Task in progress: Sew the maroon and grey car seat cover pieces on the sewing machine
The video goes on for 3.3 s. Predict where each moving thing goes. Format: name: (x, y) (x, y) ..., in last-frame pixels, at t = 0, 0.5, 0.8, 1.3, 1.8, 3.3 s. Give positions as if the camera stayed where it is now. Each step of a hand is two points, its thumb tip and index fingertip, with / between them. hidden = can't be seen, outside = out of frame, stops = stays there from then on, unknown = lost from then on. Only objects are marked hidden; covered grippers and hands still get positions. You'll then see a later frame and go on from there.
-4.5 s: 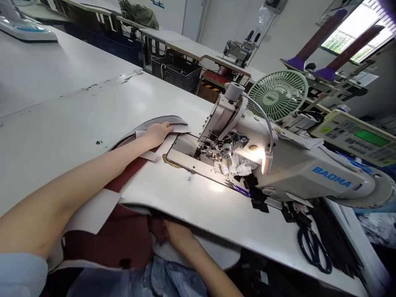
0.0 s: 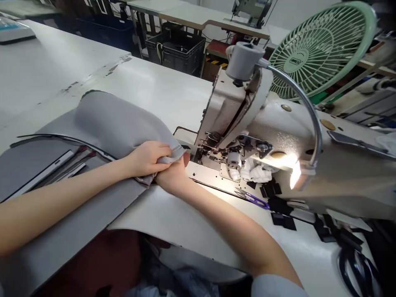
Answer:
long maroon fabric strip with white flaps: (105, 264) (101, 257) (103, 258) (110, 254) (131, 247) (138, 251)
grey-backed seat panel with plastic strips: (71, 169) (69, 172) (70, 173) (78, 168) (101, 163) (110, 171)
left hand: (168, 161)/(165, 162) (168, 169)/(168, 169) (166, 168)/(175, 160) (172, 167)/(182, 162) (185, 164)/(188, 164) (190, 162)/(189, 166)
right hand: (144, 161)/(145, 152) (182, 159)/(180, 157) (183, 161)/(181, 163) (183, 176)/(180, 172) (193, 174)/(191, 175) (192, 178)/(189, 174)

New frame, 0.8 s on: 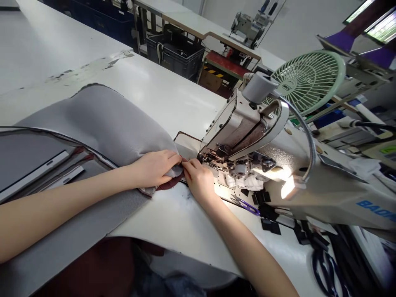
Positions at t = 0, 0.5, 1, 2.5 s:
long maroon fabric strip with white flaps: (99, 268) (110, 263) (133, 255) (141, 259)
grey-backed seat panel with plastic strips: (65, 173) (77, 169) (105, 165) (114, 173)
left hand: (168, 173)/(177, 165) (173, 172)/(183, 167) (187, 169)/(188, 170) (192, 168)/(190, 172)
right hand: (185, 167)/(182, 168) (185, 182)/(181, 177) (195, 180)/(192, 181) (194, 184)/(190, 179)

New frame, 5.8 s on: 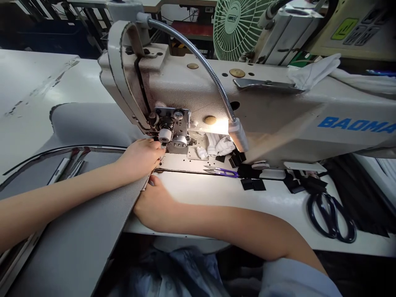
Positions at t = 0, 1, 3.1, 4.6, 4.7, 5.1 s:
grey-backed seat panel with plastic strips: (71, 194) hidden (67, 207) (61, 206) (61, 206) (69, 208)

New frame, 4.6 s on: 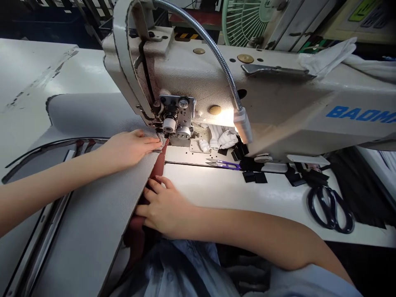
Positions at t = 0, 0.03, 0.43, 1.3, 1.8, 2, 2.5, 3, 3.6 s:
long maroon fabric strip with white flaps: (137, 231) (137, 231) (141, 232) (146, 220) (143, 227) (143, 228) (141, 238) hidden hidden
grey-backed seat panel with plastic strips: (68, 194) (68, 194) (76, 195) (80, 191) (80, 189) (82, 190) (86, 191) (92, 196) (92, 193)
right hand: (138, 218)/(140, 214) (139, 219)/(141, 214) (142, 216)/(146, 209) (147, 207)/(150, 203) (147, 207)/(148, 201) (147, 210)/(148, 201) (147, 211)/(150, 203) (151, 205)/(151, 205) (150, 202)/(148, 203)

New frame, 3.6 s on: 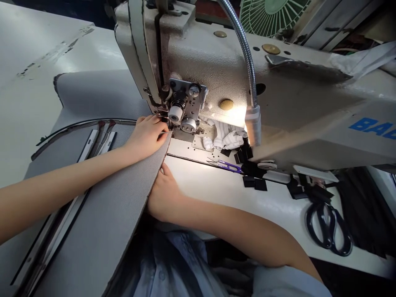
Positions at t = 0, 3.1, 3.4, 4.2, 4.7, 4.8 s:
grey-backed seat panel with plastic strips: (90, 173) (92, 161) (92, 168) (95, 151) (102, 138) (106, 134)
left hand: (165, 131)/(166, 133) (152, 156)/(158, 139) (154, 160)/(165, 143) (156, 146)/(168, 134) (161, 134)/(163, 129) (161, 130)/(163, 127)

